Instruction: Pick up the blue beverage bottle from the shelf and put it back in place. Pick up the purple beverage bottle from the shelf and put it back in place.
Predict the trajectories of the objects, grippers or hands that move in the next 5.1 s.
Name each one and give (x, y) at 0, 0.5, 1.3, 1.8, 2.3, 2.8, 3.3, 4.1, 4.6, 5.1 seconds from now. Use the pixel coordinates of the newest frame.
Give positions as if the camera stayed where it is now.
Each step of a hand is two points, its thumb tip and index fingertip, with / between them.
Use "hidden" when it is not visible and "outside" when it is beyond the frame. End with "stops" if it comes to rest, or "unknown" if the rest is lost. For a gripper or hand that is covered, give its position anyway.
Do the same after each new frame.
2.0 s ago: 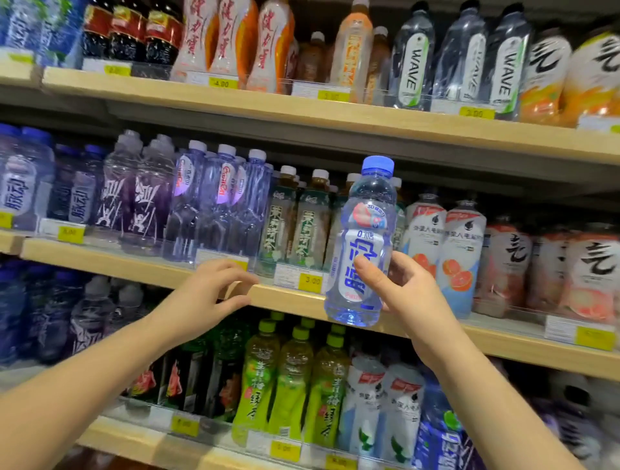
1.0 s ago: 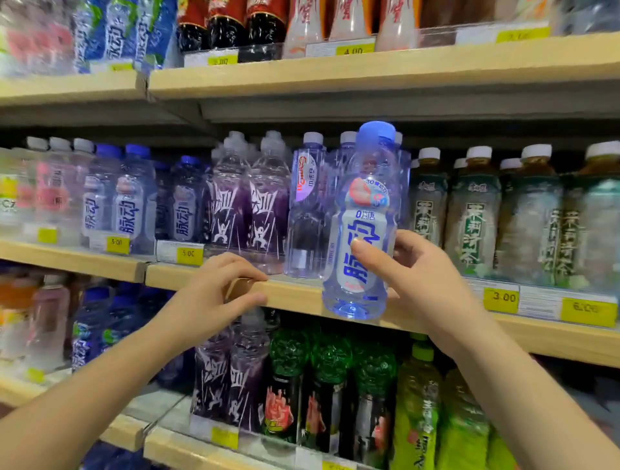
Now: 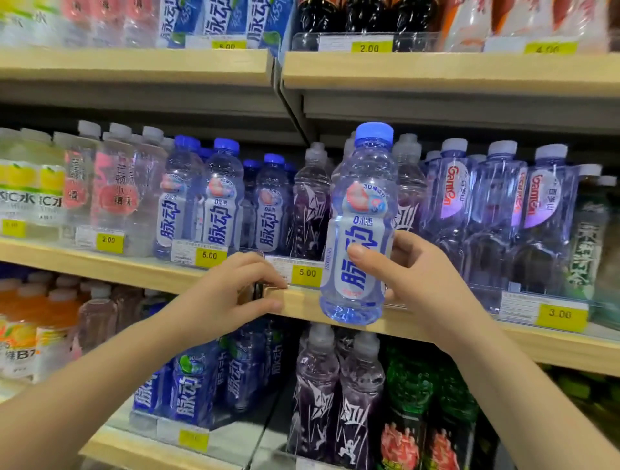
pale blue Mizone bottle with peach label: (360, 225) (261, 210) (254, 158) (245, 186) (259, 200) (252, 204) stops
left hand: (280, 306)/(286, 287) (199, 290)/(210, 273) (192, 286)/(202, 272) (193, 287)/(203, 272) (193, 286)/(204, 272) (193, 286)/(204, 272) (194, 286)/(204, 272) (194, 287)/(203, 273) (214, 302)/(223, 284) outside/(350, 433)
right hand: (352, 252)/(356, 241) (252, 235)/(282, 223) (237, 188)/(271, 175) (231, 210)/(261, 197) (238, 212)/(279, 206) (233, 215)/(270, 215) (232, 222)/(276, 219) (237, 232)/(276, 223) (236, 311)/(260, 273) outside/(409, 436)

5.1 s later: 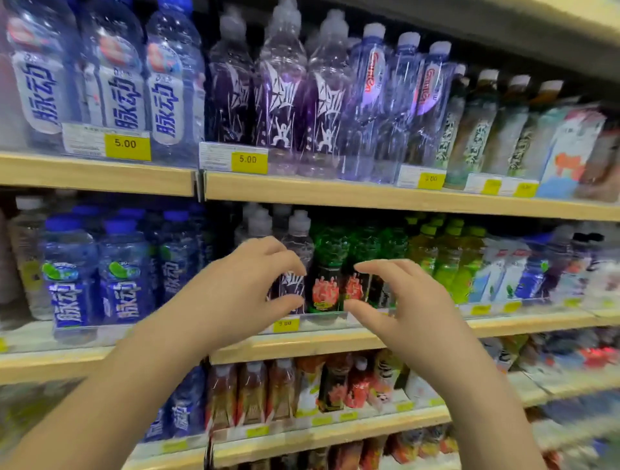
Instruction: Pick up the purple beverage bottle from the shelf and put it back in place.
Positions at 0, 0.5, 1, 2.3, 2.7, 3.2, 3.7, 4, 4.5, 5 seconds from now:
purple sports drink bottle with white cap: hidden (558, 263) (558, 263) (558, 263) (558, 263) (560, 267) (554, 270) (563, 270) (566, 269) (597, 261)
left hand: (307, 296)/(312, 270) (511, 332)/(496, 308) (586, 325)/(574, 307) (593, 291)/(579, 279) (601, 265)/(580, 243) (585, 243)/(572, 243) (583, 248)/(564, 225) (596, 252)/(577, 245) (603, 251)/(580, 244) outside/(615, 231)
right hand: (346, 300)/(352, 262) (556, 347)/(550, 311) (614, 332)/(610, 307) (583, 307)/(567, 294) (574, 322)/(568, 319) (573, 326)/(564, 318) stops

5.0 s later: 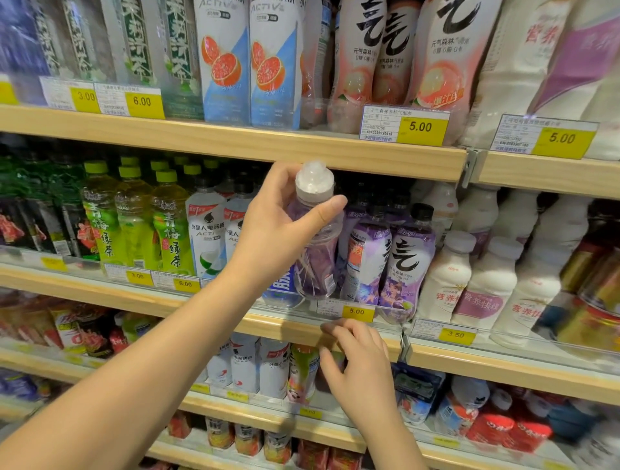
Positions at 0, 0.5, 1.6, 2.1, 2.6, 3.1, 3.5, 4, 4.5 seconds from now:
purple sports drink bottle with white cap: (317, 237) (259, 258) outside outside outside outside outside outside outside
left hand: (341, 200)/(319, 182) (265, 179)/(250, 175) outside outside outside outside outside outside outside
right hand: (324, 349)/(323, 330) (295, 353)/(297, 338) (78, 310)/(87, 287) (7, 296)/(12, 270) outside outside outside outside outside

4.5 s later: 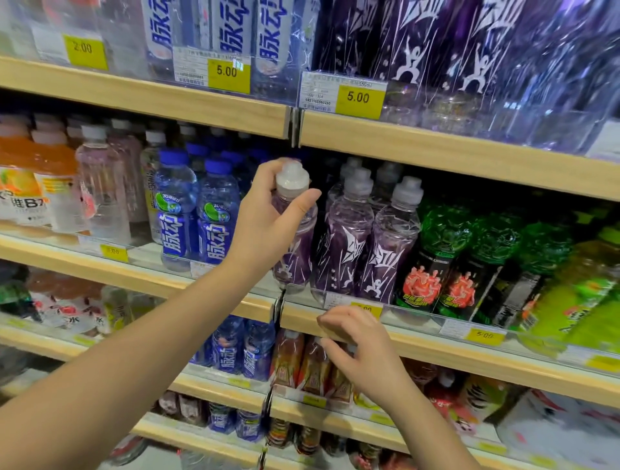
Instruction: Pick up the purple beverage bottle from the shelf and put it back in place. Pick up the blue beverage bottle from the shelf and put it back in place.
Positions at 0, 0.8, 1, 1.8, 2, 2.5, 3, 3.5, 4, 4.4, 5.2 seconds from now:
purple sports drink bottle with white cap: (294, 229) (304, 230) stops
left hand: (314, 192)/(297, 170) (329, 184)/(314, 172) (327, 185)/(311, 170) (322, 262)/(316, 216) (345, 304)/(350, 269) (568, 436)/(564, 387) outside outside outside outside outside
right hand: (323, 338)/(319, 318) (322, 337)/(316, 318) (321, 337)/(316, 318) (330, 327)/(324, 309) (360, 337)/(362, 310) outside outside outside outside outside outside

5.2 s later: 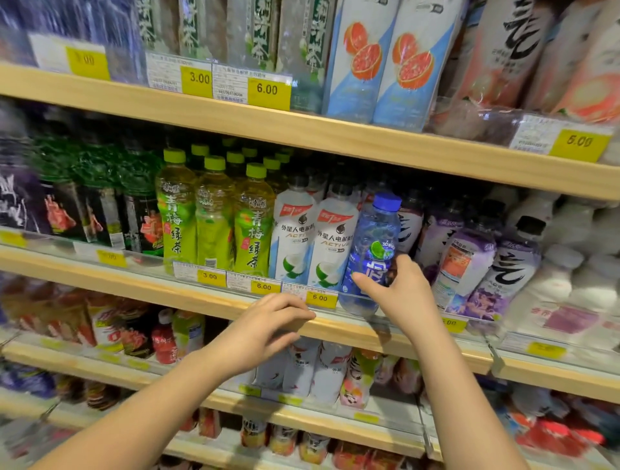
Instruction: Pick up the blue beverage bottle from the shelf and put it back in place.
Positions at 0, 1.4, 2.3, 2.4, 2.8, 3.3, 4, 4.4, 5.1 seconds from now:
blue Mizone bottle with lime label: (372, 255) (396, 259) (190, 249) (160, 251) (94, 240) (8, 211) outside outside outside
left hand: (299, 334)/(316, 313) (294, 329)/(314, 314) (163, 320)/(184, 286) (143, 317)/(165, 281) (77, 289)/(98, 266) (20, 284)/(42, 256) outside outside outside
right hand: (354, 273)/(381, 268) (359, 279)/(396, 245) (162, 273)/(198, 244) (130, 272)/(172, 243) (59, 256)/(109, 233) outside/(13, 207) outside outside outside

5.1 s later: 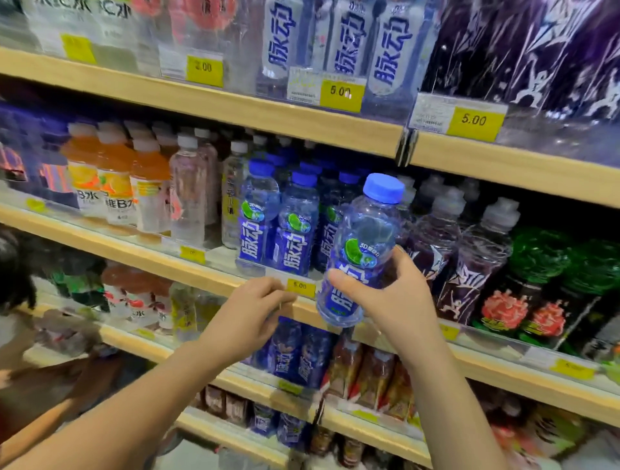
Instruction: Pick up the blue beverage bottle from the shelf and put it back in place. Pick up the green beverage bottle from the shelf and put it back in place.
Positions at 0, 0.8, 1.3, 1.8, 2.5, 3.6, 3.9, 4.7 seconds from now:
blue Mizone bottle with lime label: (359, 252) (342, 229) (336, 227) (331, 229) (333, 238) (338, 245) stops
left hand: (276, 315)/(293, 297) (278, 324)/(292, 302) (278, 325)/(290, 303) (278, 325)/(290, 304) (278, 328)/(291, 303) (389, 388)/(381, 351) outside/(493, 463) outside
right hand: (331, 276)/(357, 245) (312, 245)/(349, 217) (310, 239)/(347, 219) (308, 242)/(361, 214) (309, 254)/(358, 227) (435, 411)/(464, 368) outside outside

